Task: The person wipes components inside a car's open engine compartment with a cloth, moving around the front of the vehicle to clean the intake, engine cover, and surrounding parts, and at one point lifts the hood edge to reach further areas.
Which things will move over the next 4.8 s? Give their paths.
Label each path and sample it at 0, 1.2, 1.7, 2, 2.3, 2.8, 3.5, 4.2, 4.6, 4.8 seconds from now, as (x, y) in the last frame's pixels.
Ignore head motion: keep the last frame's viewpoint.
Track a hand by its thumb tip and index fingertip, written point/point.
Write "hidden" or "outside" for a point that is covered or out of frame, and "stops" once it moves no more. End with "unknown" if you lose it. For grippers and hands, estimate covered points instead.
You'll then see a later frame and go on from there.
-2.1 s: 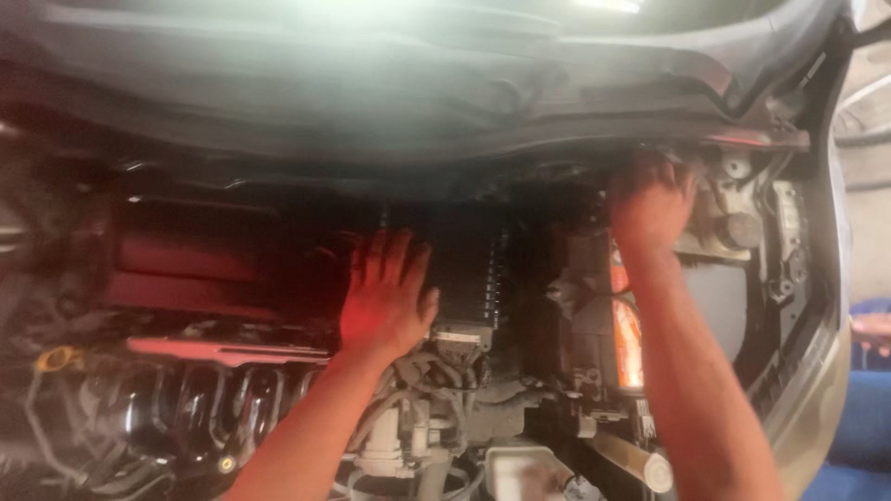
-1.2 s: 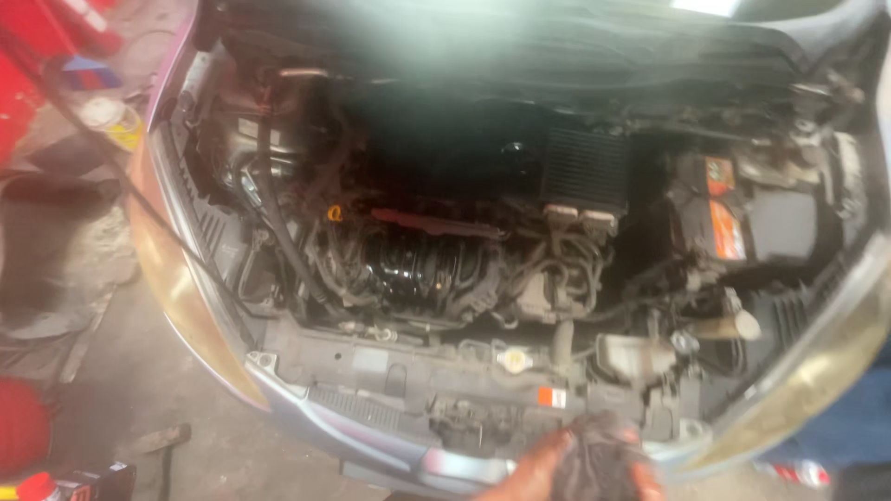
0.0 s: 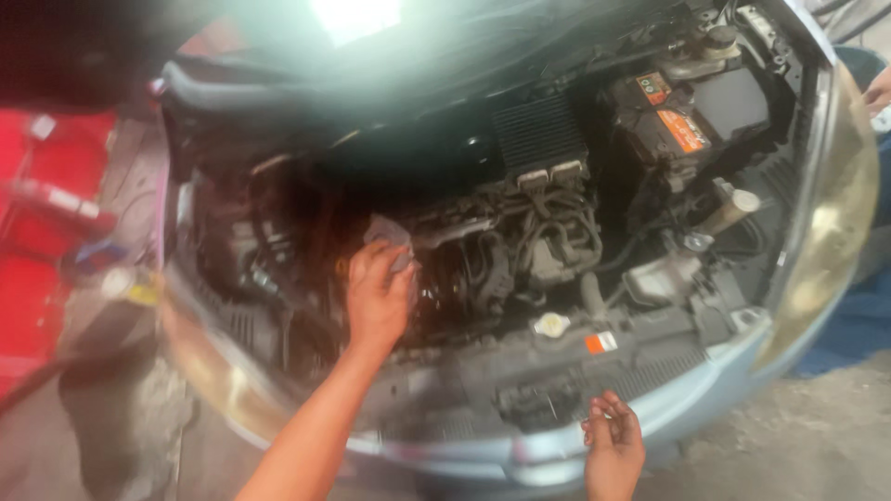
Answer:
grey cleaning cloth: (388, 239) (454, 250) (529, 208) (521, 231) (529, 233) (504, 240) (489, 219) (501, 231) (490, 232) (487, 240)
left hand: (411, 271)/(403, 250) (446, 233)/(440, 229) (455, 313)/(441, 289) (467, 375)/(449, 353) (464, 379)/(444, 352) (455, 397)/(438, 370) (410, 420)/(400, 398) (482, 222)/(489, 217) (468, 231)/(485, 220) (464, 229)/(474, 214)
right hand: (597, 408)/(607, 394) (568, 350)/(579, 343) (517, 227)/(522, 206) (509, 239)/(522, 221) (529, 236)/(537, 224) (491, 240)/(511, 218) (479, 239)/(485, 208) (513, 245)/(509, 224) (504, 247)/(503, 219) (495, 249)/(501, 223)

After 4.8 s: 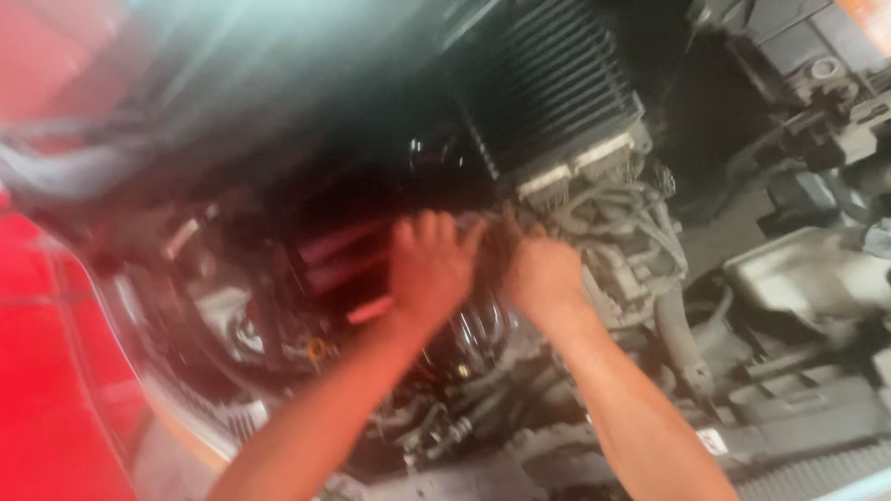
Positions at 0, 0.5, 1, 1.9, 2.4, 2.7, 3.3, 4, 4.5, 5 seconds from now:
grey cleaning cloth: (494, 250) (474, 234) (474, 256) (453, 290) (454, 289) (453, 306) (573, 303) (702, 116) (700, 123) (700, 417)
left hand: (455, 248)/(466, 216) (421, 313)/(417, 279) (456, 253)/(448, 233) (462, 238)/(479, 205) (469, 234)/(481, 208) (474, 241)/(484, 216) (525, 357)/(524, 309) outside unknown
right hand: (508, 258)/(509, 212) (485, 252)/(490, 221) (455, 284)/(464, 242) (439, 285)/(446, 252) (450, 279)/(455, 250) (451, 282)/(454, 256) (597, 282)/(609, 248) (702, 143)/(703, 126) (688, 135)/(673, 126) (769, 414)/(757, 359)

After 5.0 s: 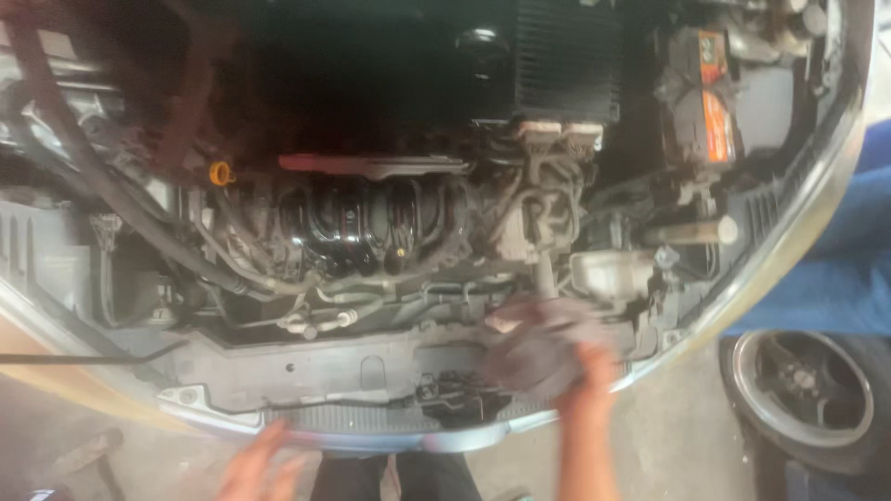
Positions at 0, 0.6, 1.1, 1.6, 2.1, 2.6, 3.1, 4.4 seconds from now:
grey cleaning cloth: (540, 348) (385, 354) (410, 301) (433, 193) (422, 205) (435, 198) (446, 196) (420, 205)
left hand: (298, 444)/(275, 408) (381, 351)/(367, 337) (398, 303)/(383, 288) (454, 210)/(434, 200) (440, 210)/(423, 200) (445, 227)/(447, 214) (448, 228)/(447, 199) (423, 214)/(408, 190)
right hand: (588, 345)/(582, 318) (570, 308)/(563, 297) (564, 301)/(569, 289) (574, 311)/(580, 307) (583, 316)/(588, 316) (585, 328)/(588, 327) (585, 327)/(587, 328) (570, 321)/(572, 318)

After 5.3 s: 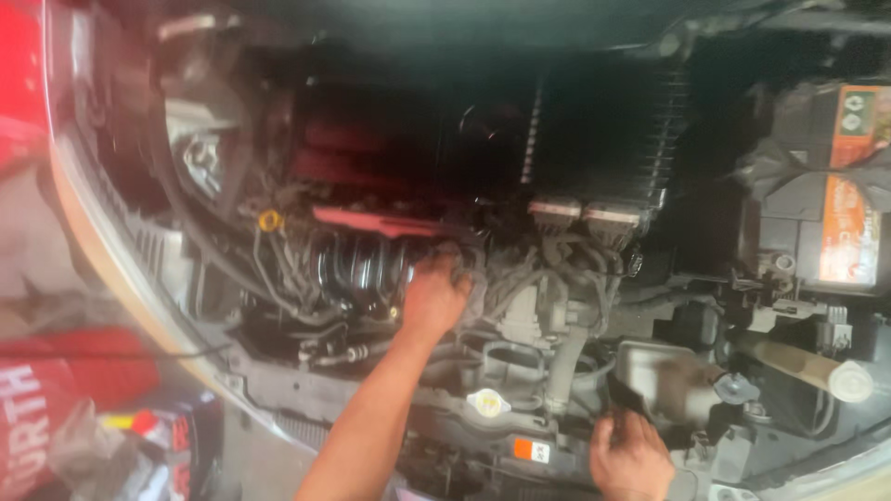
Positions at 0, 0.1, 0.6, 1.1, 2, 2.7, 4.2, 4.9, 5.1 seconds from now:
grey cleaning cloth: (464, 267) (466, 263) (473, 259) (460, 285) (474, 285) (461, 274) (439, 329) (420, 279) (415, 259)
left hand: (468, 279)/(454, 254) (461, 267)/(452, 250) (477, 292)/(479, 279) (471, 281)/(479, 277) (467, 273)/(478, 257) (466, 298)/(473, 275) (472, 300)/(460, 282) (438, 288)/(432, 273) (436, 271)/(430, 261)
right hand: (610, 415)/(620, 408) (606, 417)/(615, 416) (618, 419)/(624, 414) (625, 427)/(632, 420) (632, 421)/(635, 423) (618, 416)/(624, 408) (624, 403)/(633, 396) (603, 413)/(607, 408) (601, 419)/(603, 414)

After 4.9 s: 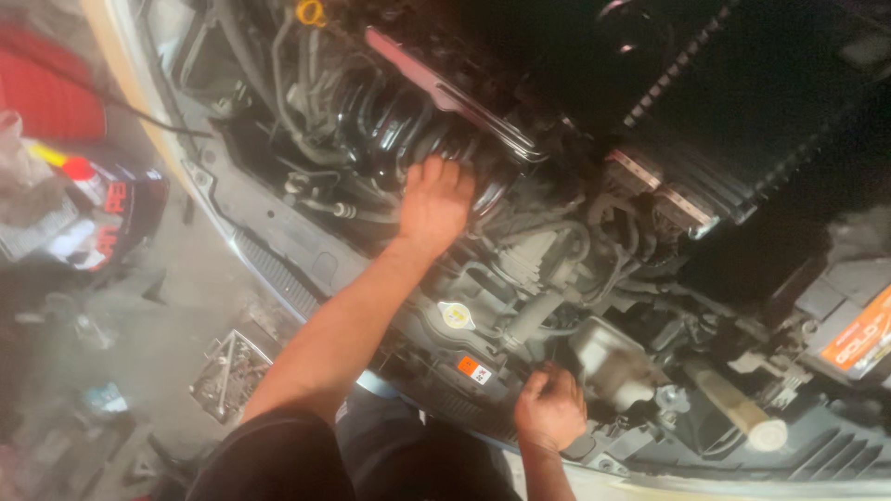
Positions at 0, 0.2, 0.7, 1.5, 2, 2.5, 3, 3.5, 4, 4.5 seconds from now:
grey cleaning cloth: (448, 174) (452, 150) (454, 140) (458, 128) (444, 207) (446, 218) (441, 220) (459, 249) (506, 242) (448, 173)
left hand: (461, 192)/(462, 173) (466, 173)/(465, 160) (457, 175)/(462, 152) (469, 140)/(471, 128) (468, 156)/(469, 145) (453, 181)/(459, 161) (460, 193)/(470, 173) (463, 237)/(468, 230) (385, 321)/(402, 288) (277, 334)/(276, 316)
right hand: (545, 369)/(549, 366) (541, 373)/(544, 369) (537, 369)/(541, 372) (540, 371)/(542, 370) (554, 376)/(560, 374) (572, 383)/(574, 382) (569, 384)/(576, 381) (588, 377)/(605, 377) (540, 234)/(556, 219) (454, 158)/(450, 132)

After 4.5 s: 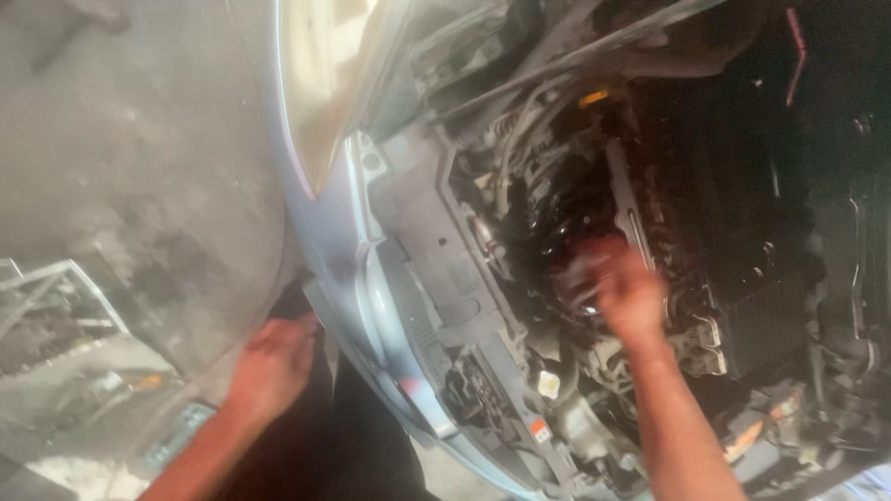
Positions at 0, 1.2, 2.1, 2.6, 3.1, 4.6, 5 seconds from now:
grey cleaning cloth: (585, 271) (501, 270) (487, 249) (487, 242) (499, 197) (491, 234) (565, 229)
left hand: (308, 342)/(314, 320) (434, 311)/(445, 281) (541, 211)/(573, 199) (530, 209)/(543, 203) (505, 186)/(501, 183) (526, 167)/(504, 153) (566, 205)/(574, 173)
right hand: (600, 265)/(607, 245) (502, 276)/(521, 249) (464, 260)/(465, 234) (464, 266)/(460, 239) (472, 263)/(475, 234) (488, 279)/(484, 263) (565, 248)/(594, 231)

